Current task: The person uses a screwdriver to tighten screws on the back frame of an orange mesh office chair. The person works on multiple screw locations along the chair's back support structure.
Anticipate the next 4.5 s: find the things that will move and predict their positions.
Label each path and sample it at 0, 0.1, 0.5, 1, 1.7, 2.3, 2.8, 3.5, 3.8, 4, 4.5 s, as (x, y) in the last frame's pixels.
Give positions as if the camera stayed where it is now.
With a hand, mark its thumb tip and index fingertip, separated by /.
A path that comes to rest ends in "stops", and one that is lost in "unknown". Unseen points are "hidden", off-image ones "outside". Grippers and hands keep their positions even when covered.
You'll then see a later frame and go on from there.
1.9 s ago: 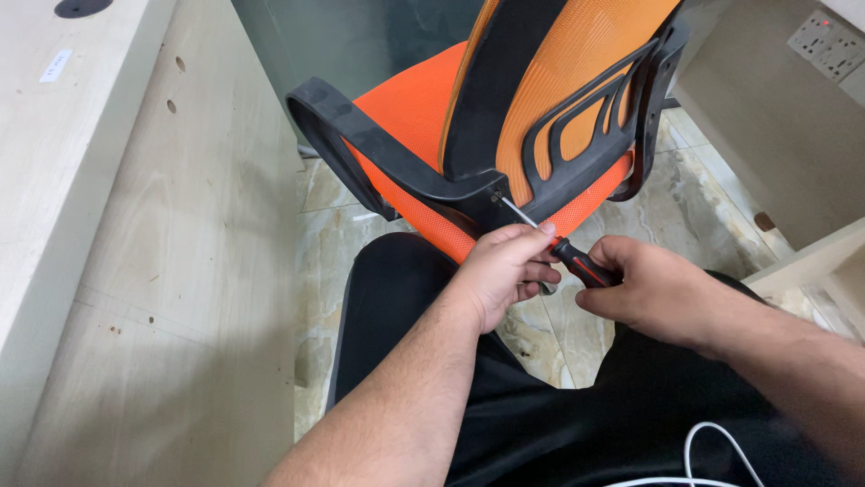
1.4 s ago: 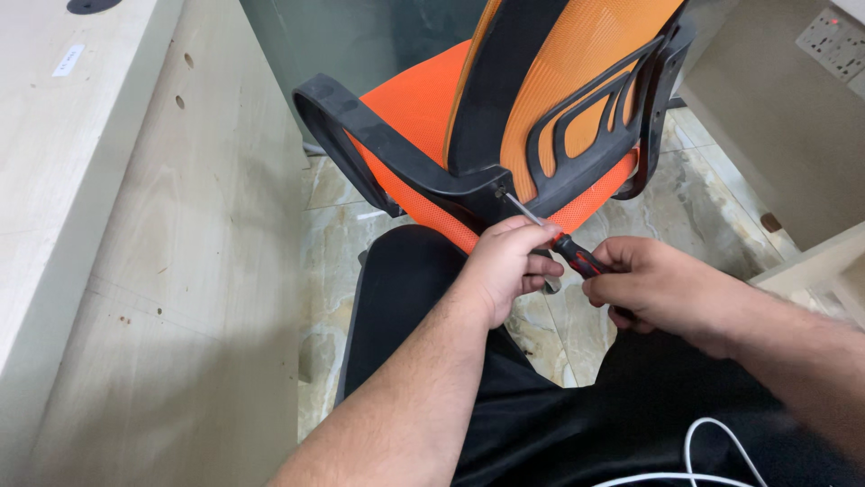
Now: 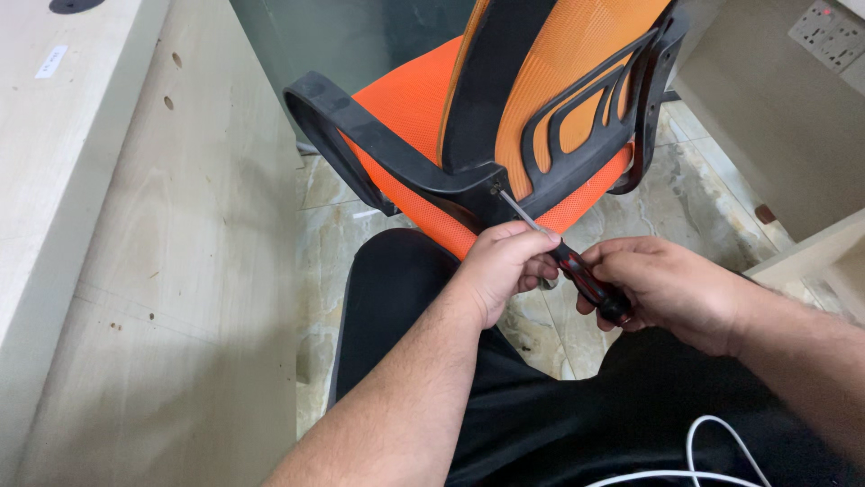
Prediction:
right hand: (595, 266)/(573, 279) (588, 277)/(578, 286) (592, 271)/(572, 287) (599, 265)/(579, 279) (582, 273)/(575, 280) (581, 268)/(581, 271) (590, 263)/(590, 278) (565, 278)/(570, 295) (568, 284)/(577, 285) (578, 271)/(575, 295) (580, 280)/(569, 296)

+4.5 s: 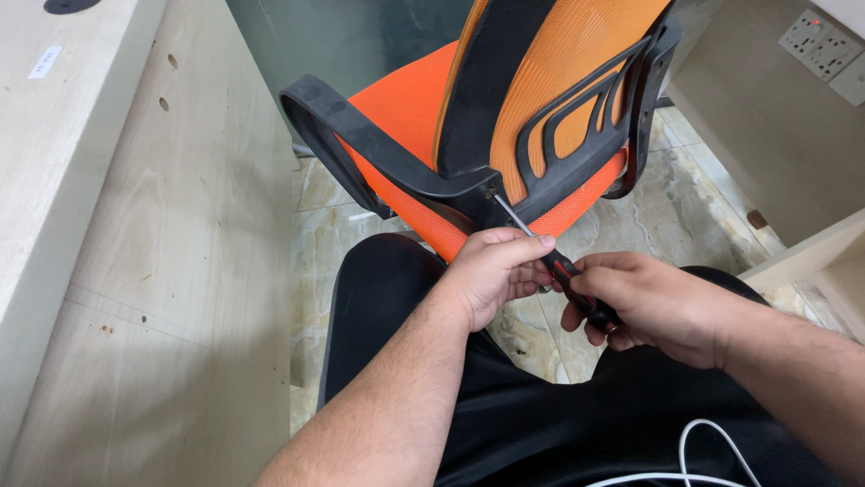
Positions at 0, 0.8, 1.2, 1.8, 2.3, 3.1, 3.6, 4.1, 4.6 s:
red and black screwdriver: (554, 261) (555, 258) (556, 258) (557, 262) (558, 259) (557, 260) (548, 263) (557, 255) (578, 267)
left hand: (549, 237)/(547, 252) (550, 235)/(548, 254) (545, 235)/(544, 254) (551, 239)/(554, 254) (547, 246)/(553, 255) (548, 239)/(550, 253) (538, 242)/(543, 247) (542, 244)/(562, 244) (568, 250)/(573, 273)
right hand: (571, 283)/(561, 299) (558, 283)/(572, 290) (562, 279)/(564, 289) (581, 277)/(564, 296) (587, 269)/(567, 289) (583, 269)/(558, 285) (578, 285)/(564, 304) (572, 275)/(568, 288) (601, 271)/(605, 301)

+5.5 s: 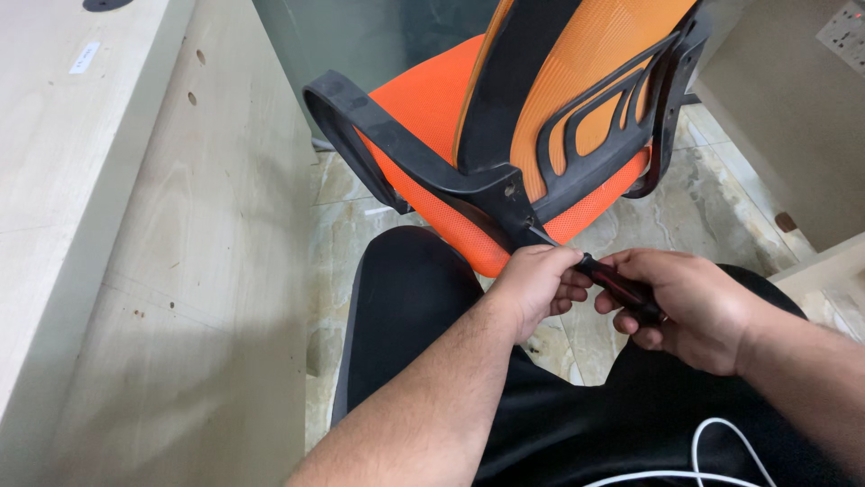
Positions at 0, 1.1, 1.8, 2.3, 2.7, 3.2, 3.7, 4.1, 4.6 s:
right hand: (625, 268)/(599, 276) (623, 294)/(610, 284) (628, 307)/(632, 271) (624, 308)/(629, 273) (623, 311)/(626, 275) (627, 302)/(632, 270) (617, 291)/(621, 289) (605, 286)/(603, 286) (616, 306)/(624, 269)

